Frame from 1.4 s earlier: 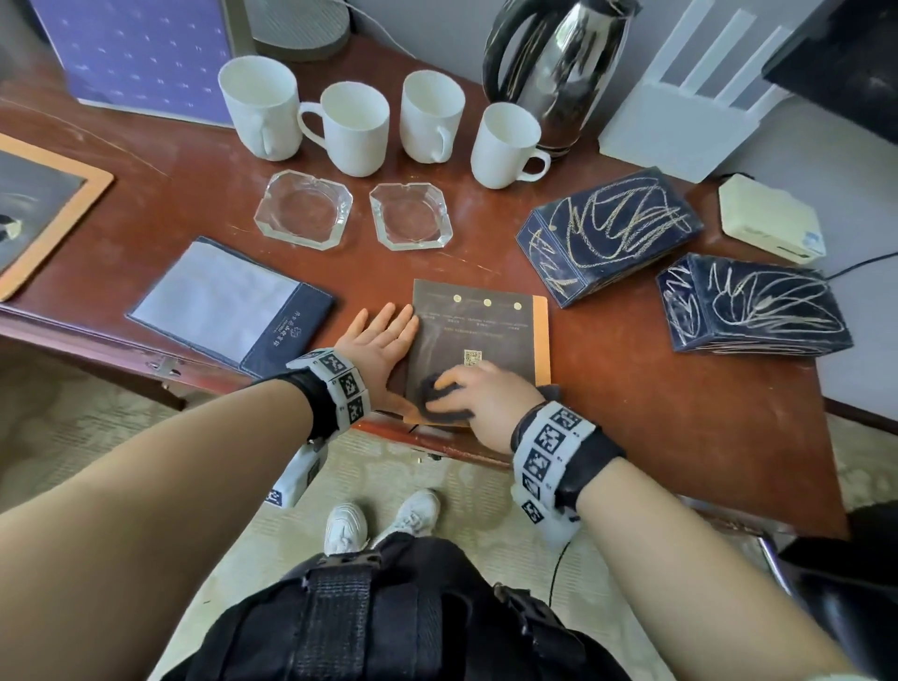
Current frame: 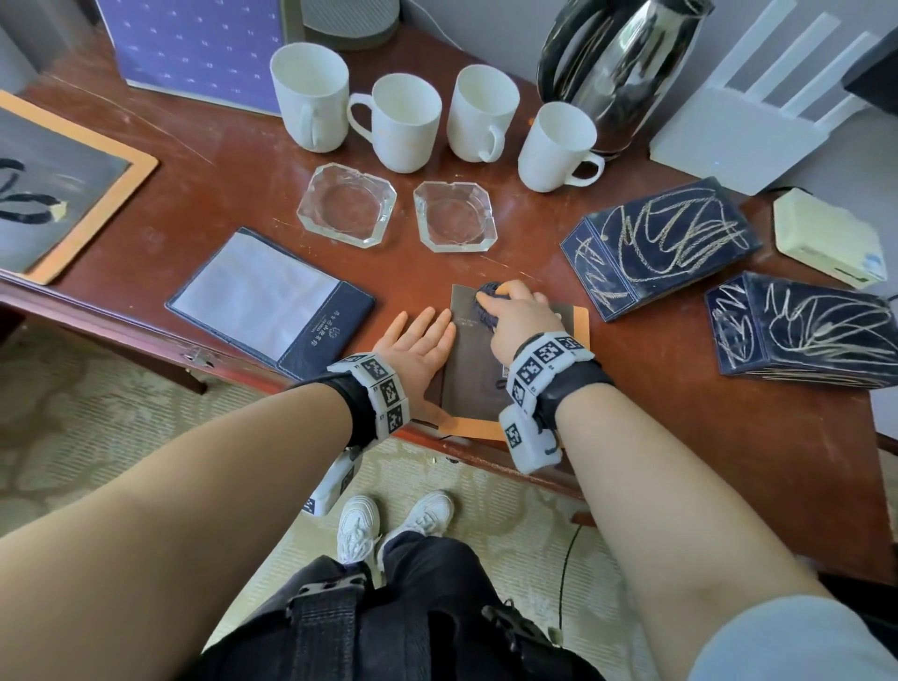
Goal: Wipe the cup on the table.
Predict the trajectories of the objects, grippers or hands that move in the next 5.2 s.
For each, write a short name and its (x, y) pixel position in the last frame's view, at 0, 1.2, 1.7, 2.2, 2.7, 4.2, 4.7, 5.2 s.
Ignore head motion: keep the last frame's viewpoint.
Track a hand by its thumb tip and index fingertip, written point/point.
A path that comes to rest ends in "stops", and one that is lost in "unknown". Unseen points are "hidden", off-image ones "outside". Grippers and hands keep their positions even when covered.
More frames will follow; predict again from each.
small brown booklet with orange border: (511, 364) (524, 379) (521, 374) (521, 366) (520, 369) (511, 389) stops
dark blue-gray cleaning cloth: (491, 303) (557, 377) (546, 375) (489, 348) (588, 416) (597, 409) (567, 448) (584, 407)
left hand: (458, 422)/(453, 319) (456, 420)/(477, 344) (458, 420)/(476, 342) (461, 419)/(461, 325) (459, 412)/(462, 324) (471, 395)/(499, 332) (467, 428)/(487, 348) (468, 426)/(487, 347)
right hand: (508, 328)/(475, 292) (559, 389)/(531, 369) (540, 378)/(515, 354) (511, 354)/(463, 337) (585, 418)/(562, 397) (606, 409)/(578, 375) (569, 440)/(533, 423) (587, 406)/(554, 382)

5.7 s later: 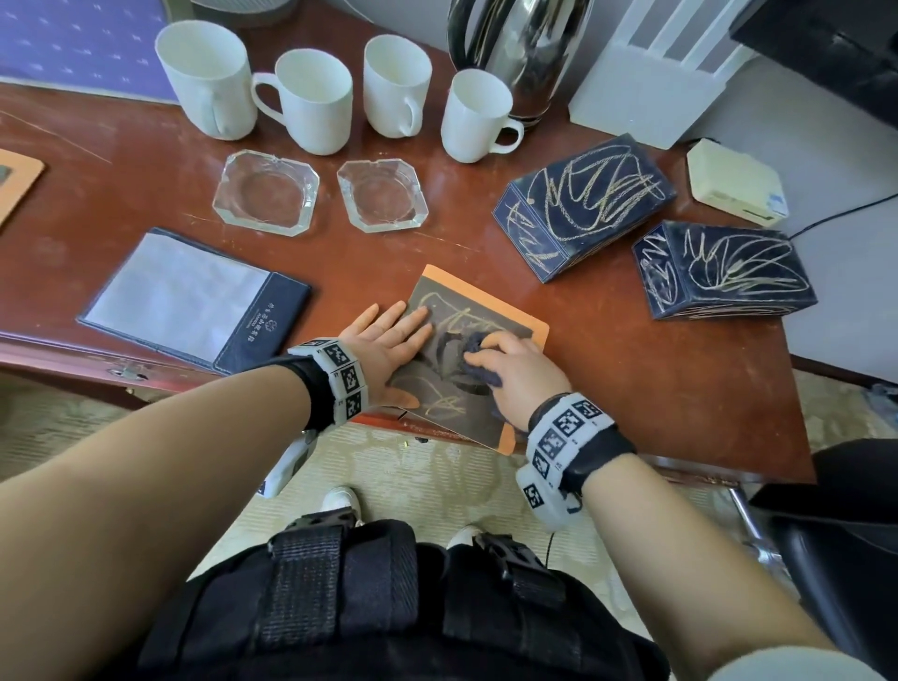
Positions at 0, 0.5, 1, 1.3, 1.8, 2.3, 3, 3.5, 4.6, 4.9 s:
dark blue-gray cleaning cloth: (484, 359) (493, 324) (491, 316) (481, 317) (438, 350) (428, 346) (447, 332) (456, 369) (514, 350) (511, 348)
left hand: (422, 401)/(431, 322) (421, 403)/(432, 322) (421, 401)/(430, 320) (421, 399)/(430, 320) (409, 396)/(393, 309) (409, 395)/(391, 308) (407, 394)/(390, 309) (408, 397)/(392, 310) (437, 432)/(421, 346) (454, 411)/(423, 323)
right hand: (501, 367)/(465, 346) (508, 341)/(481, 315) (502, 331)/(483, 307) (495, 334)/(467, 311) (458, 364)/(418, 345) (445, 343)/(409, 327) (462, 334)/(429, 313) (479, 380)/(442, 358) (506, 367)/(503, 337) (512, 358)/(516, 324)

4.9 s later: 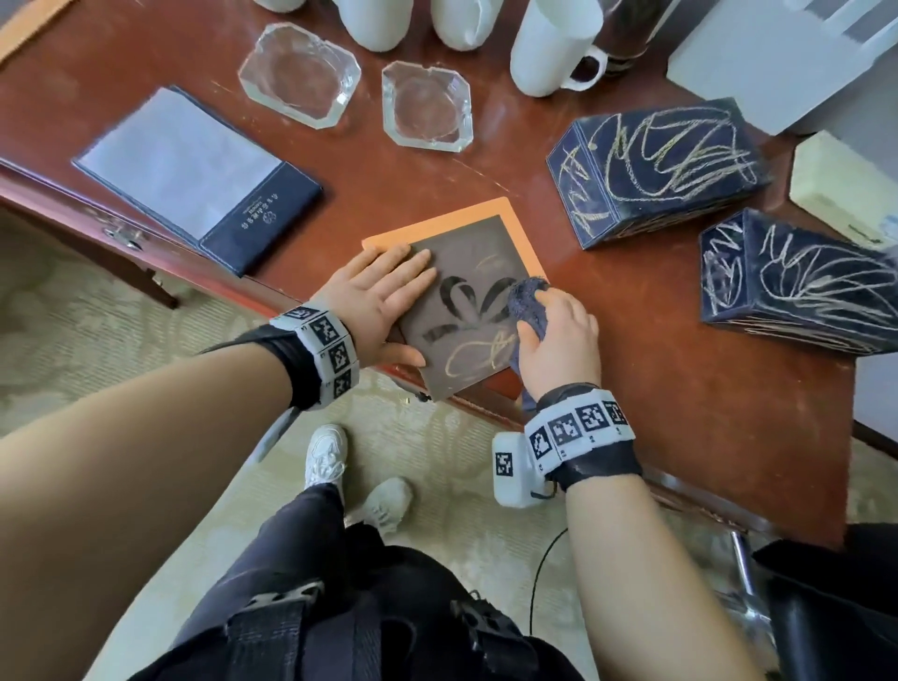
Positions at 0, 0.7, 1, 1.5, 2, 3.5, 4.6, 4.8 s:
dark blue-gray cleaning cloth: (526, 309) (476, 322) (514, 307) (460, 363) (452, 373) (535, 331) (509, 243) (523, 232)
left hand: (441, 357)/(435, 257) (428, 356)/(434, 260) (425, 355)/(433, 260) (427, 356)/(435, 261) (429, 356)/(436, 259) (433, 350)/(436, 257) (432, 319)/(403, 224) (430, 322)/(406, 223)
right hand: (525, 320)/(540, 285) (484, 342)/(467, 320) (520, 331)/(508, 307) (484, 376)/(453, 358) (475, 389)/(440, 370) (557, 352)/(524, 332) (518, 256)/(500, 242) (528, 242)/(516, 222)

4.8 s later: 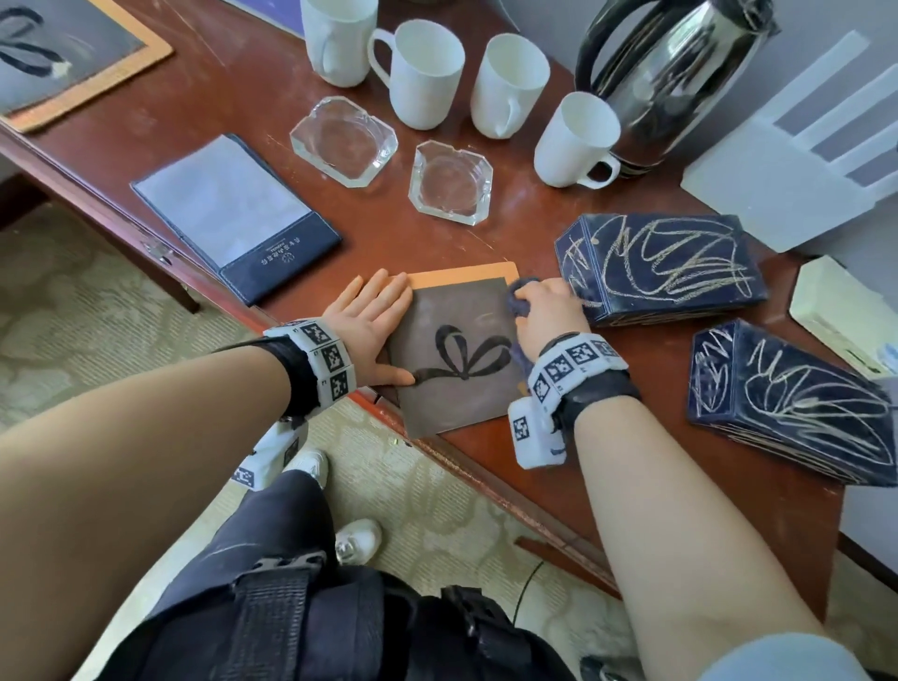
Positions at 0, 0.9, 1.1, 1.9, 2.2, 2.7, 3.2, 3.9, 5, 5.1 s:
small brown booklet with orange border: (460, 350) (485, 350) (487, 350) (506, 357) stops
dark blue-gray cleaning cloth: (521, 306) (532, 363) (536, 363) (349, 189) (321, 132) (367, 167) (412, 169) (216, 136) (119, 70) (94, 22)
white ceramic mug: (340, 37) (340, 37) (340, 37) (340, 37) (340, 37) (349, 32) (338, 37) (210, 66) (119, 81) (135, 91)
left hand: (417, 376)/(411, 281) (433, 384)/(441, 286) (436, 378)/(446, 290) (218, 62)/(251, 34) outside (304, 32)/(324, 28) (322, 27)/(303, 7) (123, 11)/(133, 5) (32, 21)/(70, 32) (52, 43)/(80, 40)
right hand: (523, 316)/(516, 295) (536, 366)/(513, 329) (538, 369)/(518, 330) (346, 173)/(338, 133) (320, 114)/(319, 79) (367, 153)/(370, 121) (412, 160)/(413, 129) (211, 115)/(244, 75) (113, 76)/(118, 72) (89, 14)/outside

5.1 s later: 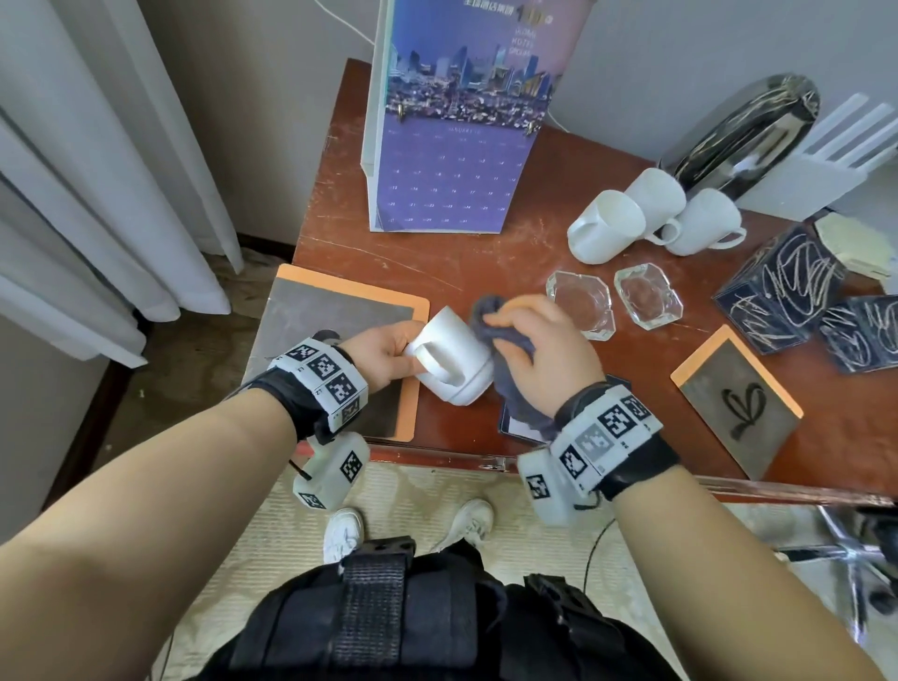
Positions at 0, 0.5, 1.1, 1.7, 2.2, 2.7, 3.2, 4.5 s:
dark blue-gray cleaning cloth: (502, 343) (447, 383) (459, 386) (480, 362) (514, 389) (453, 371) (454, 356) (489, 354)
white ceramic mug: (452, 357) (446, 350) (442, 358) (440, 370) (448, 367) (439, 364) (439, 373) (460, 337)
left hand: (434, 364)/(439, 348) (426, 364)/(434, 356) (426, 375)/(441, 361) (468, 400)/(460, 368) (475, 370)/(450, 379) (428, 323)/(431, 329) (430, 334)/(437, 348) (466, 379)/(482, 352)
right hand: (505, 340)/(485, 319) (459, 394)/(423, 364) (469, 401)/(440, 372) (482, 348)/(459, 310) (526, 394)/(490, 368) (491, 435)/(438, 407) (472, 374)/(426, 344) (516, 414)/(475, 361)

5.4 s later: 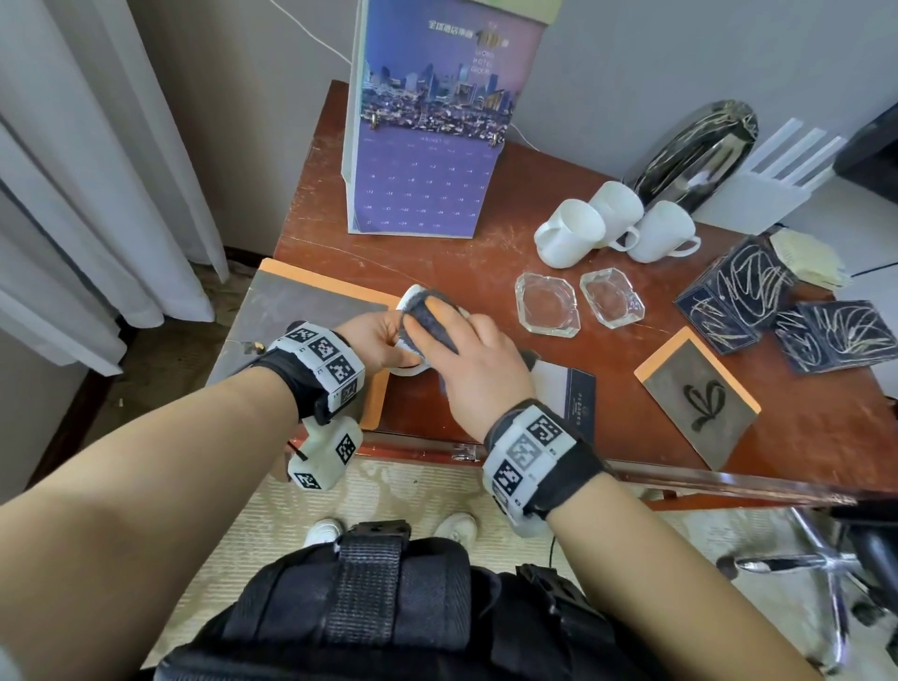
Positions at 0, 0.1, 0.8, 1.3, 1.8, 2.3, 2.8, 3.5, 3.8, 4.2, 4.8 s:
dark blue-gray cleaning cloth: (431, 323) (439, 334) (510, 376) (496, 374) (477, 343) (468, 343) (494, 364) (414, 334) (472, 374) (449, 360) (450, 372)
white ceramic mug: (422, 323) (428, 325) (464, 321) (449, 334) (448, 342) (447, 334) (449, 346) (417, 363) (433, 358) stops
left hand: (419, 362)/(426, 349) (409, 358)/(425, 347) (443, 335)/(458, 313) (437, 354)/(456, 322) (431, 367)/(448, 339) (440, 361)/(449, 334) (425, 379)/(445, 339) (426, 385)/(437, 360) (419, 390)/(434, 369) (423, 393)/(431, 375) (420, 397)/(434, 378)
right hand: (455, 375)/(415, 325) (462, 380)/(421, 330) (515, 353)/(522, 302) (498, 358)/(494, 310) (497, 350)/(462, 310) (493, 381)/(455, 336) (510, 360)/(487, 317) (443, 386)/(409, 337) (504, 410)/(461, 366) (484, 399)/(437, 356) (487, 430)/(434, 380)

